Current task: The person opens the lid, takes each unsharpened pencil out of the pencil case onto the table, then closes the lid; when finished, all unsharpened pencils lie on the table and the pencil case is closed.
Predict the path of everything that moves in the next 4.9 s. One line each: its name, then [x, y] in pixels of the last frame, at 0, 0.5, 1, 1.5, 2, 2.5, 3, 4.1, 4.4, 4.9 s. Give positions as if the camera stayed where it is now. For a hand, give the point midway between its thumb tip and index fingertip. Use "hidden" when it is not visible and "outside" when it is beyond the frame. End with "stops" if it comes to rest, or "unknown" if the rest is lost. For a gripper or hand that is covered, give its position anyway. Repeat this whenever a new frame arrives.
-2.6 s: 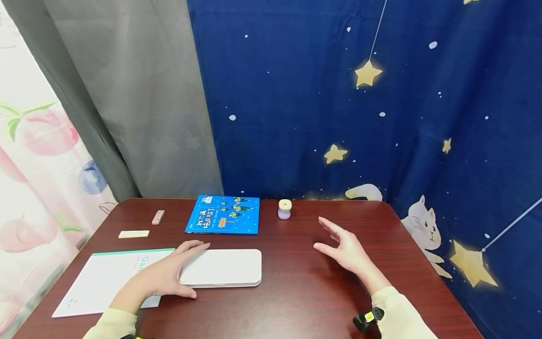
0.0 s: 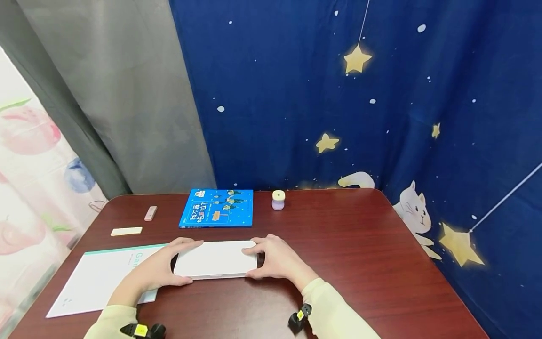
white hinged pencil case: [216, 259] [216, 259] [215, 259] [218, 257] [224, 240] [224, 232] stops
light teal pencil: hidden hidden hidden hidden [222, 245] [222, 245] [222, 245] [252, 219] [286, 212] [298, 218]
left hand: [194, 261] [194, 261] [193, 260] [186, 248] [188, 244] [191, 242] stops
right hand: [238, 264] [238, 263] [238, 258] [241, 244] [254, 220] [255, 218] [241, 237] [272, 217] [304, 211] [314, 217]

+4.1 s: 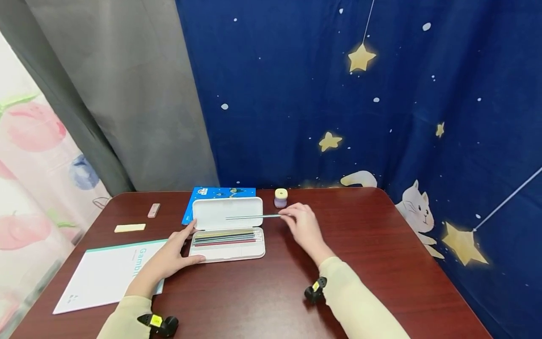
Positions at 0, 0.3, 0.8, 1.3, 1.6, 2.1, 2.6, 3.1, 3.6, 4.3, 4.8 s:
light teal pencil: [255, 217] [289, 210] [301, 216] stops
teal green pencil: hidden hidden hidden hidden hidden hidden hidden [225, 238] [225, 238] [227, 233] [277, 209]
right hand: [275, 215] [306, 209] [316, 216] [316, 215] [316, 215] [305, 203] [259, 214] [243, 235] [241, 236] [247, 229] [294, 208]

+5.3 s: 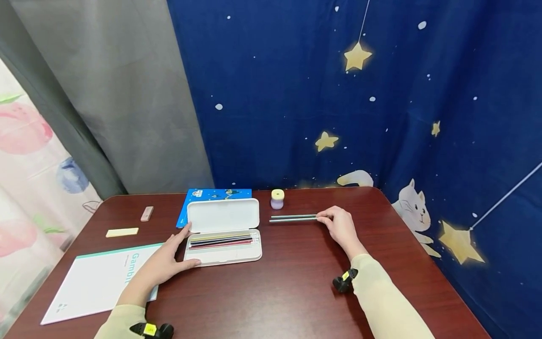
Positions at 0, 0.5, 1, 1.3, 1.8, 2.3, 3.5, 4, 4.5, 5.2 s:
dark green pencil: [222, 242] [222, 242] [222, 242] [222, 242] [222, 242] [222, 242] [222, 242] [222, 240] [223, 240] [253, 224]
right hand: [313, 219] [315, 223] [315, 224] [315, 223] [314, 222] [307, 211] [242, 235] [238, 237] [238, 237] [269, 223]

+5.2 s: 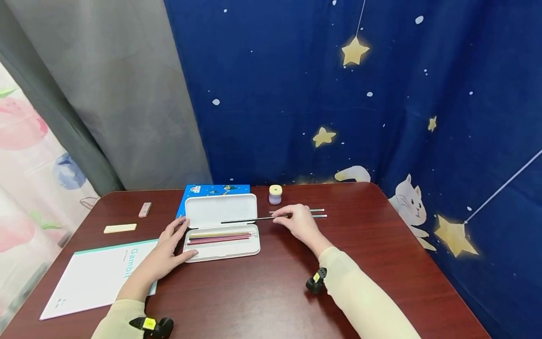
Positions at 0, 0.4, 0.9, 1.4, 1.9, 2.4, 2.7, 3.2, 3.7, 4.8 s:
dark green pencil: [252, 219] [281, 216] [295, 223] stops
right hand: [267, 218] [295, 214] [308, 222] [310, 223] [310, 222] [306, 217] [295, 208] [266, 215] [241, 229] [233, 234]

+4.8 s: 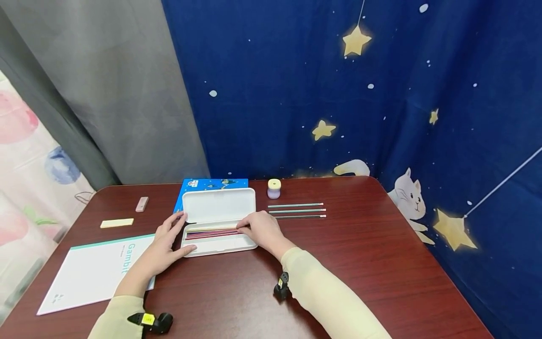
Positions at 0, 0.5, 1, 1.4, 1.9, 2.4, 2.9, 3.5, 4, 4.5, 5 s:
red pencil: [218, 232] [218, 230] [246, 211] [277, 210] [291, 217] [295, 223] stops
right hand: [232, 230] [232, 226] [261, 210] [290, 209] [303, 216] [306, 221] [308, 223] [307, 223] [309, 210] [277, 204] [240, 219]

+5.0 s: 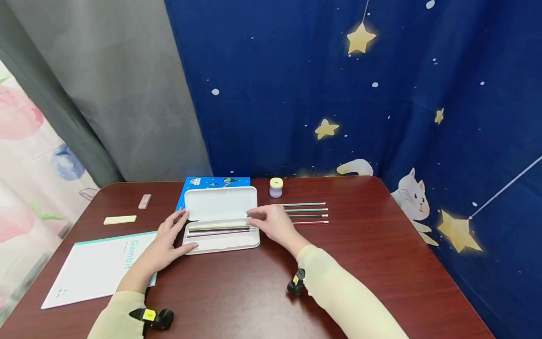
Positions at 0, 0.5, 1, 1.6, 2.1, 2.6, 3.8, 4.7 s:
dark blue pencil: [219, 230] [219, 230] [219, 228] [235, 219] [265, 217] [293, 227] [299, 230] [299, 229]
right hand: [242, 218] [234, 224] [234, 228] [251, 218] [281, 217] [305, 227] [311, 229] [261, 224]

